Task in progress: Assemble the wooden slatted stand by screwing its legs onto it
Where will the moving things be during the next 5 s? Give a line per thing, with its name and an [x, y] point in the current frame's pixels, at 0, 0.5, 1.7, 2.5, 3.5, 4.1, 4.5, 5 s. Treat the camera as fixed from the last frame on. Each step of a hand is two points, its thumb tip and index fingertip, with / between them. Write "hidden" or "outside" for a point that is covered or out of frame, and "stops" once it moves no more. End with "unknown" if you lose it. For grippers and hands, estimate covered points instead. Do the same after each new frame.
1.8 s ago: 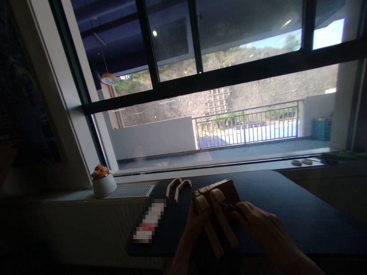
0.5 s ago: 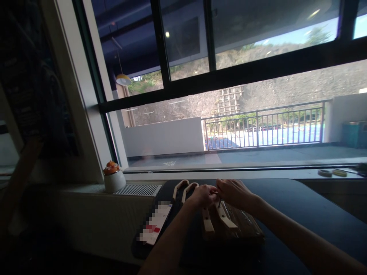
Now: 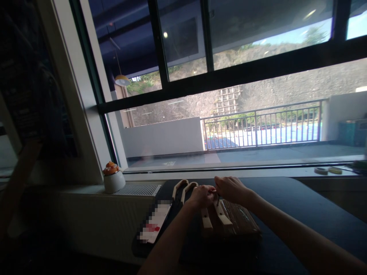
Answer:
left hand: [214, 195]/[216, 191] [215, 202]/[218, 208] [220, 201]/[219, 206] [221, 202]/[219, 205] [219, 200]/[218, 208] [215, 207]/[219, 208] [216, 204]/[219, 207] [221, 212]/[222, 209]
right hand: [217, 186]/[219, 186] [216, 186]/[216, 185] [214, 182]/[216, 185] [219, 178]/[222, 181] [216, 182]/[213, 182] [215, 181]/[214, 183] [213, 181]/[213, 183] [215, 183]/[215, 185]

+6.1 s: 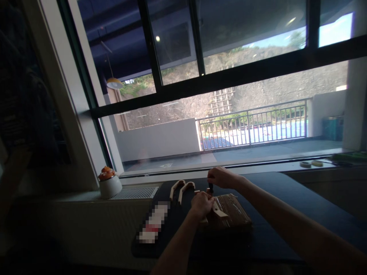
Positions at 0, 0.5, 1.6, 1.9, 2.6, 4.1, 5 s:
left hand: [214, 198]/[213, 205] [213, 198]/[213, 204] [216, 192]/[214, 200] [214, 190]/[214, 199] [215, 190]/[214, 192] [218, 207]/[215, 204] [217, 207]/[216, 206]

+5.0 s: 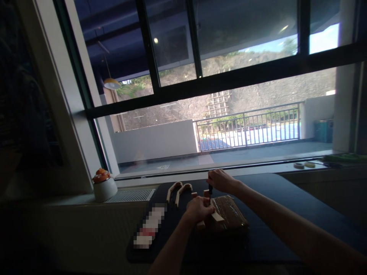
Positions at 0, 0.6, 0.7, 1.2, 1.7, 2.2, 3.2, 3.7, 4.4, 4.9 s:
left hand: [214, 209]/[214, 207] [214, 209]/[212, 209] [214, 209]/[212, 209] [214, 209]/[212, 207] [213, 206]/[212, 208] [210, 200]/[210, 206] stops
right hand: [207, 180]/[211, 181] [204, 187]/[207, 184] [203, 188]/[207, 184] [203, 184]/[206, 185] unknown

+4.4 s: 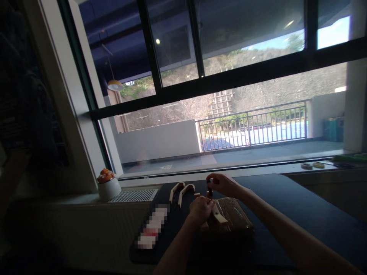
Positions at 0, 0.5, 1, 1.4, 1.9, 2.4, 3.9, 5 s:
wooden slatted stand: [225, 216] [225, 217] [225, 216] [225, 217] [225, 217] [224, 217] [233, 222] [212, 194]
small black screwdriver: [210, 188] [212, 189] [211, 190] [209, 191] [210, 191] [210, 190] [222, 195] [223, 204]
left hand: [213, 201]/[212, 208] [214, 201]/[213, 209] [214, 201]/[213, 208] [213, 201]/[212, 208] [213, 202]/[213, 206] [214, 202]/[213, 207] [212, 202]/[211, 203] [202, 195]/[194, 184]
right hand: [209, 184]/[208, 183] [209, 183]/[210, 183] [206, 183]/[211, 182] [207, 184]/[204, 184] [206, 185]/[210, 187] [208, 184]/[206, 184] [220, 196]/[222, 198] [228, 206]/[224, 209]

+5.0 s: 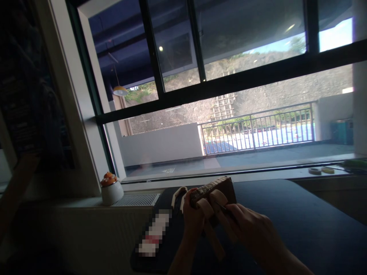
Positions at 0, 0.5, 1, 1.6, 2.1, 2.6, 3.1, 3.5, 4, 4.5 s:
small black screwdriver: [226, 211] [232, 212] [228, 206] [231, 208] [226, 204] [231, 207] [230, 205] [234, 206] [229, 204] [232, 208]
right hand: [231, 214]/[227, 216] [229, 211]/[226, 207] [236, 212]/[228, 213] [227, 211]/[223, 206] [239, 213]/[226, 209] [231, 208]/[229, 208] [246, 212]/[233, 212] [232, 208]/[233, 211] [245, 210]/[231, 208] [232, 211]/[233, 217]

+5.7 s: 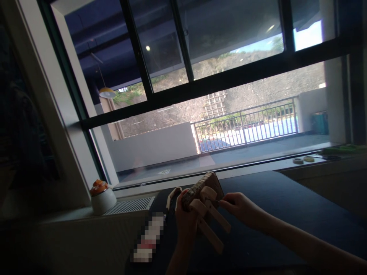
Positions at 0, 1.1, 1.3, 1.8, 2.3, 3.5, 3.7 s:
wooden slatted stand: [205, 198] [207, 207] [206, 202] stops
right hand: [219, 202]/[220, 209] [224, 209]/[223, 210] [223, 203]/[223, 210] [232, 209]/[222, 211] [222, 207]/[222, 212] [226, 207]/[219, 202] [227, 205]/[219, 206]

